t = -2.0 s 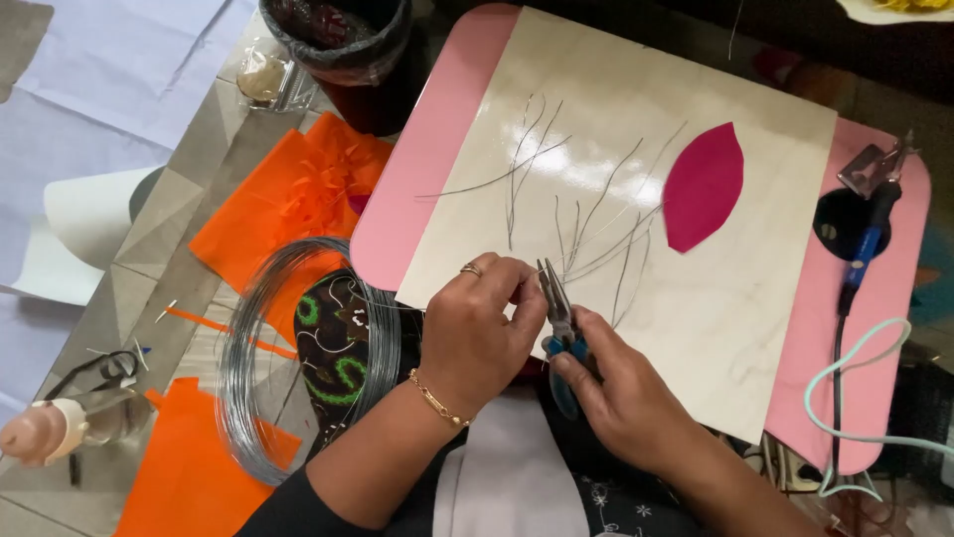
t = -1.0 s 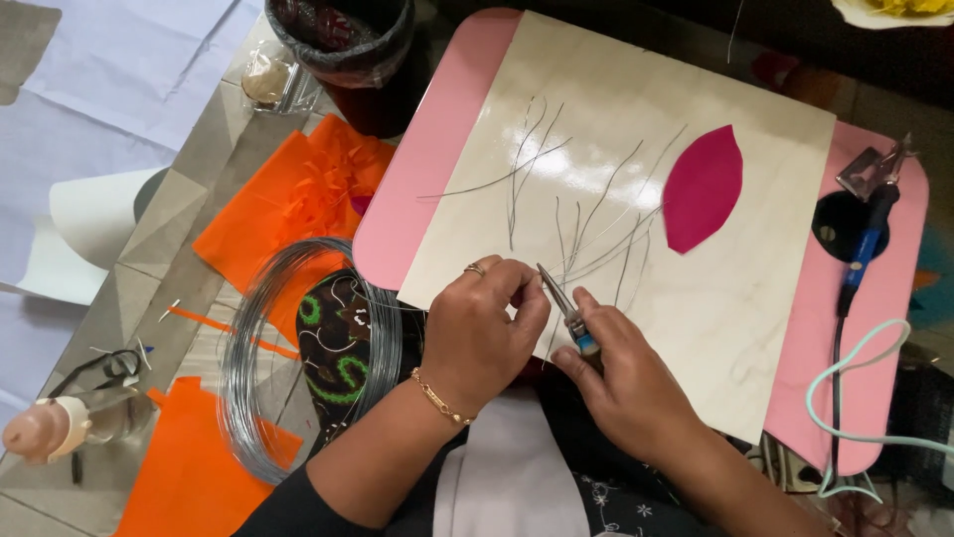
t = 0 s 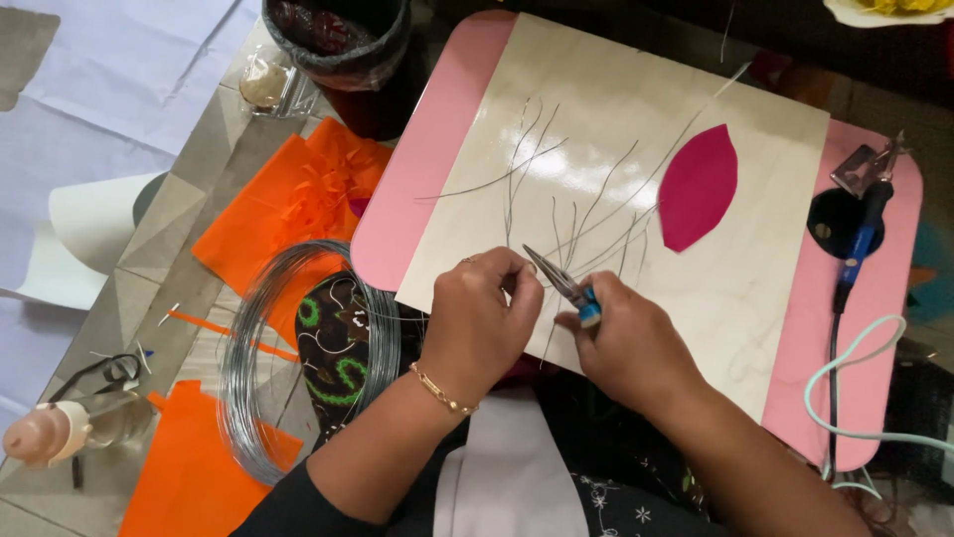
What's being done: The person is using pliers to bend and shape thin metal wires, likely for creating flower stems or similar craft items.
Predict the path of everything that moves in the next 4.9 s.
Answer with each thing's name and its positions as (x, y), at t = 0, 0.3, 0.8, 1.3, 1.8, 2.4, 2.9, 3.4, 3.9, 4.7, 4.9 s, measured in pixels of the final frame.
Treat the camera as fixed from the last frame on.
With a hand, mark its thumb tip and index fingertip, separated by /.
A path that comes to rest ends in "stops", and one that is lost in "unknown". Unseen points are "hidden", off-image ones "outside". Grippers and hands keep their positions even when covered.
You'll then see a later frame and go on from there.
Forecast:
blue-handled needle-nose pliers: (578, 297) (588, 259) (587, 309) (582, 280) (591, 250) (590, 258) (641, 225) (606, 342) (563, 377) (555, 405) (683, 320)
thin silver wire piece: (629, 201) (634, 219) (616, 234) (620, 231) (630, 216) (630, 220) (745, 106) (598, 256) (575, 267) stops
left hand: (524, 271)/(526, 282) (532, 260)/(544, 259) (546, 254)/(553, 271) (530, 234)/(541, 241) (538, 242)/(554, 249) (536, 237)/(547, 246) (567, 299)/(579, 310) (555, 232)/(567, 249) (558, 178)/(567, 192) (522, 165)/(536, 178) (539, 197)/(552, 209)
right hand: (561, 320)/(584, 298) (610, 252)/(616, 246) (563, 350)/(569, 365) (551, 311)/(564, 320) (589, 268)/(597, 245) (569, 277)/(580, 267) (656, 243)/(662, 223) (592, 366)/(610, 371) (580, 396)/(585, 390) (558, 424)/(556, 387) (629, 356)/(641, 334)

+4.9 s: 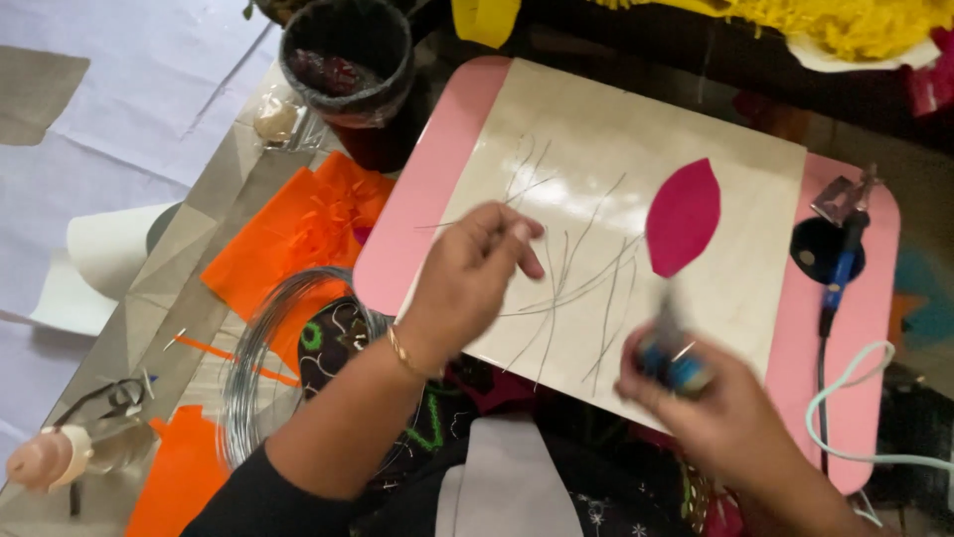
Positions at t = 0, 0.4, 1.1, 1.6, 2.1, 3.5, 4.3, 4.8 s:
blue-handled needle-nose pliers: (669, 346) (664, 304) (596, 279) (607, 209) (642, 227) (683, 190) (659, 178) (662, 180)
thin silver wire piece: hidden (578, 308) (526, 286) (488, 284) (517, 303) (569, 286) (571, 278) (565, 277)
left hand: (527, 230)/(541, 242) (562, 303)/(570, 309) (529, 295)/(517, 307) (423, 323)/(423, 338) (437, 348)/(445, 347) (489, 330)/(491, 343) (502, 332)/(508, 343) (497, 329)/(497, 345)
right hand: (619, 382)/(630, 360) (583, 314)/(609, 290) (534, 280)/(550, 262) (548, 233)/(560, 216) (587, 253)/(599, 237) (646, 225)/(647, 212) (636, 214)/(634, 199) (634, 212)/(642, 202)

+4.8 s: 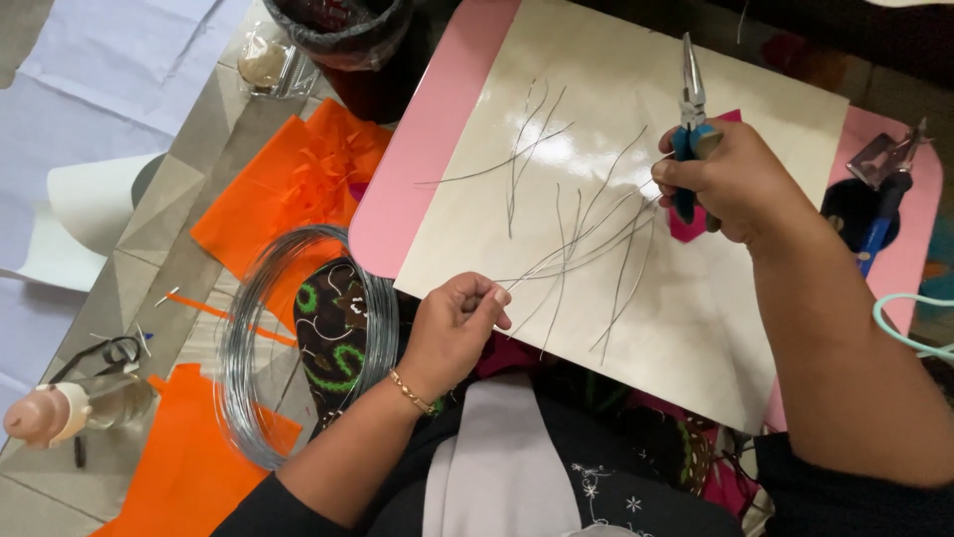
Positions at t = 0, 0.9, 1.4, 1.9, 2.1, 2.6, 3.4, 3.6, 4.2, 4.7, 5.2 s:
blue-handled needle-nose pliers: (692, 131) (692, 129) (718, 139) (586, 362) (574, 352) (561, 348) (584, 360) (585, 354) (571, 365) (570, 347) (568, 346)
thin silver wire piece: (578, 239) (579, 243) (584, 241) (583, 243) (582, 243) (591, 245) (591, 245) (592, 245) (590, 251) (594, 255) (602, 256)
left hand: (504, 294)/(503, 311) (503, 297)/(505, 312) (507, 294)/(507, 307) (508, 294)/(510, 305) (509, 295)/(512, 304) (505, 294)/(511, 301) (503, 297)/(504, 285) (504, 296)/(504, 286) (507, 299)/(508, 286) stops
right hand: (657, 168)/(666, 157) (651, 164)/(661, 151) (681, 159)/(695, 158) (590, 350)/(570, 392) (566, 338)/(569, 404) (551, 334)/(560, 399) (575, 378)/(589, 378) (572, 376)/(581, 379) (567, 391)/(572, 400) (558, 367)/(582, 374) (562, 369)/(585, 368)

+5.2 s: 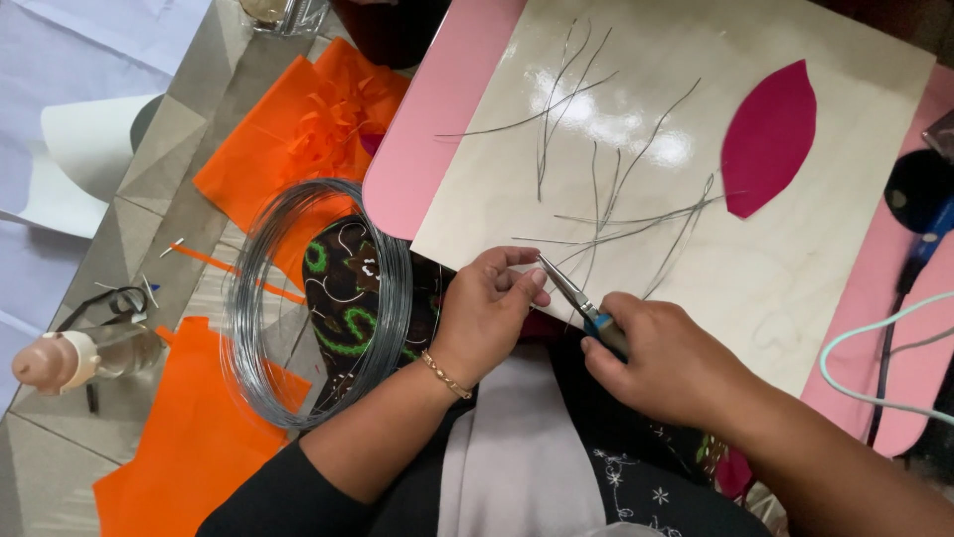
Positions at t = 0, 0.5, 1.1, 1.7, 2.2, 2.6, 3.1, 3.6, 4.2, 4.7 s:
blue-handled needle-nose pliers: (595, 319) (591, 314) (590, 316) (583, 309) (588, 308) (586, 298) (587, 319) (581, 257) (579, 239) (612, 245)
coil of silver wire: (317, 304) (316, 304) (315, 305) (314, 305) (313, 308) (311, 309) (294, 332) (288, 343) (286, 346) (279, 346)
thin silver wire piece: (641, 224) (635, 227) (642, 244) (643, 242) (646, 242) (684, 203) (647, 236) (646, 229) (658, 223) (593, 252)
left hand: (537, 271)/(536, 257) (534, 271)/(541, 268) (537, 273)/(543, 276) (537, 272)/(541, 282) (538, 273)/(539, 285) (524, 277)/(531, 282) (529, 267)/(537, 284) (514, 227)/(524, 236) (520, 209)/(526, 221) (487, 229)/(502, 235)
right hand: (588, 344)/(611, 343) (592, 350)/(606, 340) (588, 348)/(608, 337) (607, 366)/(606, 311) (579, 346)/(613, 316) (582, 328)/(596, 278) (569, 355)/(567, 369) (558, 299)/(574, 302) (559, 276)/(572, 271) (627, 275)/(607, 229)

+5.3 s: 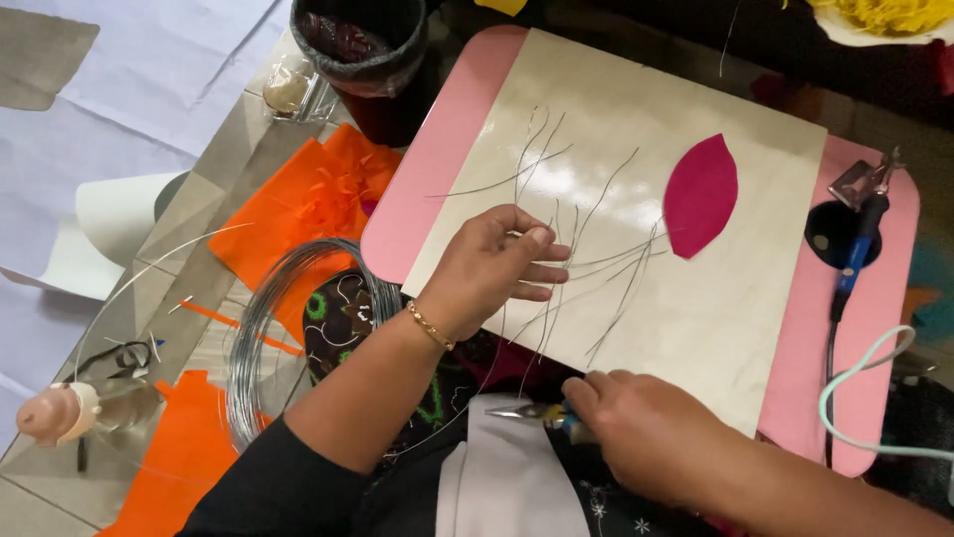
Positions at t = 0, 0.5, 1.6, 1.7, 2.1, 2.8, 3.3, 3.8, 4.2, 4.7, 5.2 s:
blue-handled needle-nose pliers: (563, 419) (565, 416) (630, 269) (634, 267) (627, 288) (641, 223) (717, 256) (708, 283) (721, 335) stops
coil of silver wire: (315, 352) (315, 352) (312, 356) (311, 357) (310, 355) (314, 360) (318, 359) (309, 355) (306, 372) stops
thin silver wire piece: (549, 306) (547, 319) (576, 310) (578, 312) (578, 319) (570, 300) (508, 270) (515, 262) (511, 355) (544, 409) (542, 400)
left hand: (545, 231)/(547, 240) (566, 253)/(572, 260) (565, 311)/(562, 328) (567, 315)/(566, 332) (568, 322)/(571, 344) (519, 365)/(539, 338) (493, 320)/(517, 330) (492, 316)/(518, 328) (480, 396)/(499, 399) (436, 430)/(492, 416) (421, 405)/(456, 401)
right hand: (603, 427)/(584, 414) (600, 422)/(573, 399) (586, 309)/(595, 268) (590, 311)/(600, 264) (591, 311)/(591, 269) (610, 259)/(611, 222) (679, 280)/(727, 258) (672, 303)/(736, 264) (515, 373)/(529, 362) (588, 403)/(629, 423) (617, 401)/(635, 401)

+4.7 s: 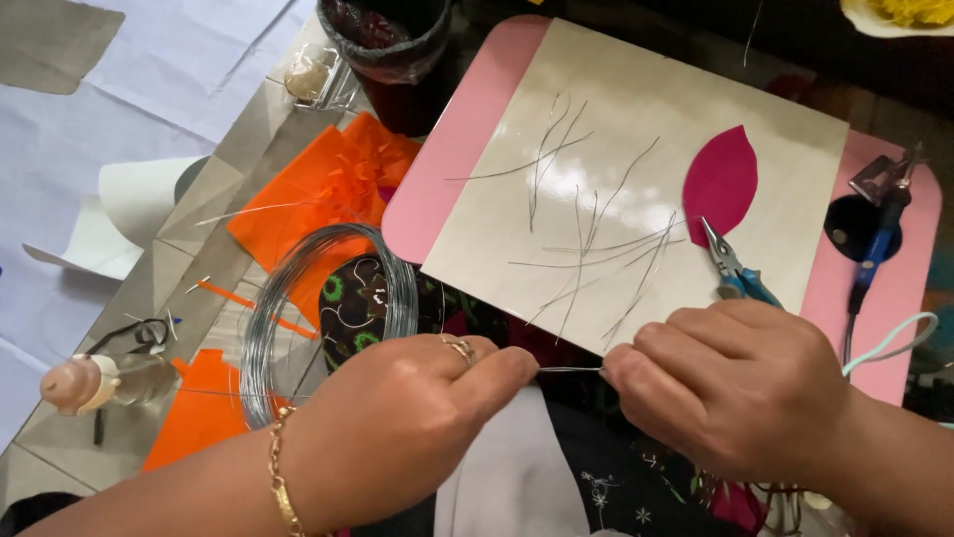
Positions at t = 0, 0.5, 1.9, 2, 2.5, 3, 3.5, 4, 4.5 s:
coil of silver wire: (328, 340) (328, 332) (334, 340) (334, 341) (329, 341) (338, 333) (344, 325) stops
thin silver wire piece: (569, 368) (564, 361) (578, 277) (579, 272) (603, 236) (594, 250) (591, 252) stops
left hand: (460, 389)/(516, 376) (445, 366)/(480, 363) (497, 363)/(517, 337) (503, 353)/(514, 329) (532, 328)/(532, 331) (537, 321)/(539, 324) (539, 326)/(545, 324) (537, 330)/(540, 333) (534, 332)/(536, 338)
right hand: (615, 361)/(654, 383) (640, 367)/(658, 367) (639, 222)/(621, 248) (645, 211)/(620, 215) (690, 130)/(668, 144) (651, 173)/(643, 182) (645, 183)/(635, 188) (640, 189)/(631, 196) (648, 190)/(638, 208)

